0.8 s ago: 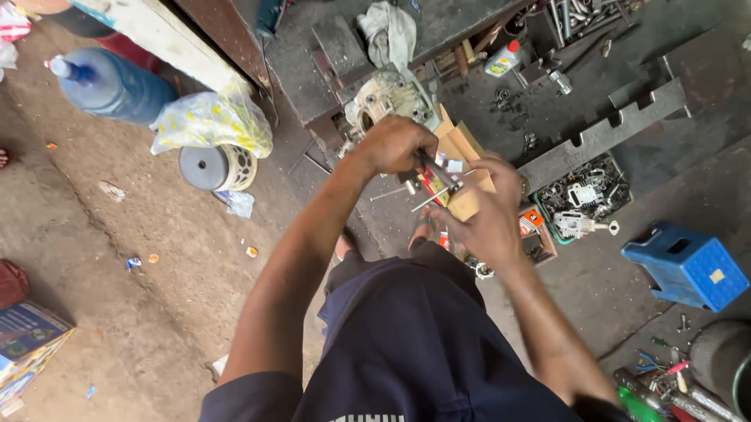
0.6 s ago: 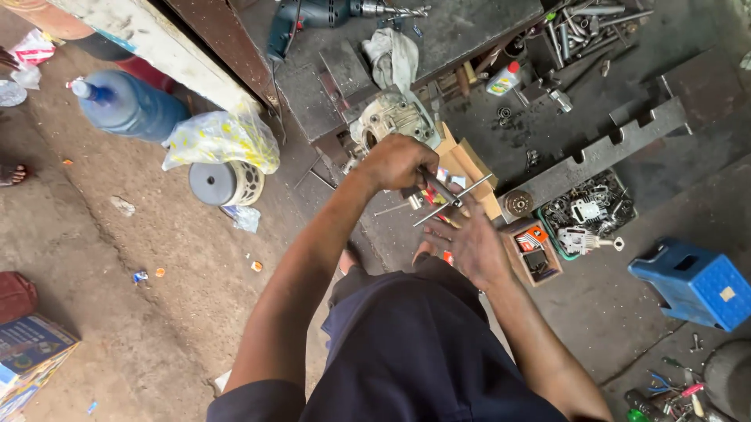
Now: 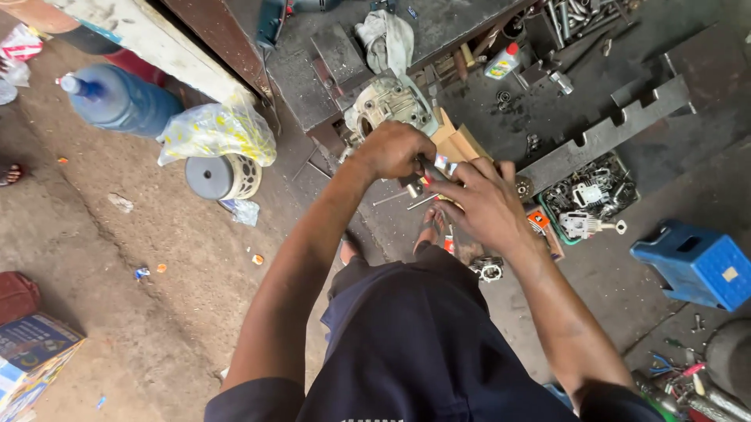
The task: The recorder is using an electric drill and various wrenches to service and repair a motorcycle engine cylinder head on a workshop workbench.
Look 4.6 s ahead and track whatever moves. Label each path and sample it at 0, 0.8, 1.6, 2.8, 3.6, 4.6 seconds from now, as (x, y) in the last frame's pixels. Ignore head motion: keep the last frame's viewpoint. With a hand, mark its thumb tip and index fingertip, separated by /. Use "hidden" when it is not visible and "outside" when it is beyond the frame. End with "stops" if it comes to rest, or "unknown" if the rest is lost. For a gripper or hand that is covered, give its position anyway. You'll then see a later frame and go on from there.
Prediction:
T-handle socket wrench: (437, 176) (442, 174) (431, 178) (444, 182) (441, 188) (472, 68)
metal engine cylinder head: (388, 110) (388, 110) (388, 110) (388, 110) (388, 110) (387, 94)
left hand: (418, 172)/(428, 162) (419, 169)/(429, 161) (418, 170)/(428, 160) (420, 173)/(429, 164) (426, 154)/(432, 163) (375, 168)/(375, 157)
right hand: (429, 208)/(448, 179) (439, 213)/(458, 169) (429, 215)/(431, 159) (449, 215)/(466, 195) (467, 221)/(451, 214) (470, 85)/(470, 85)

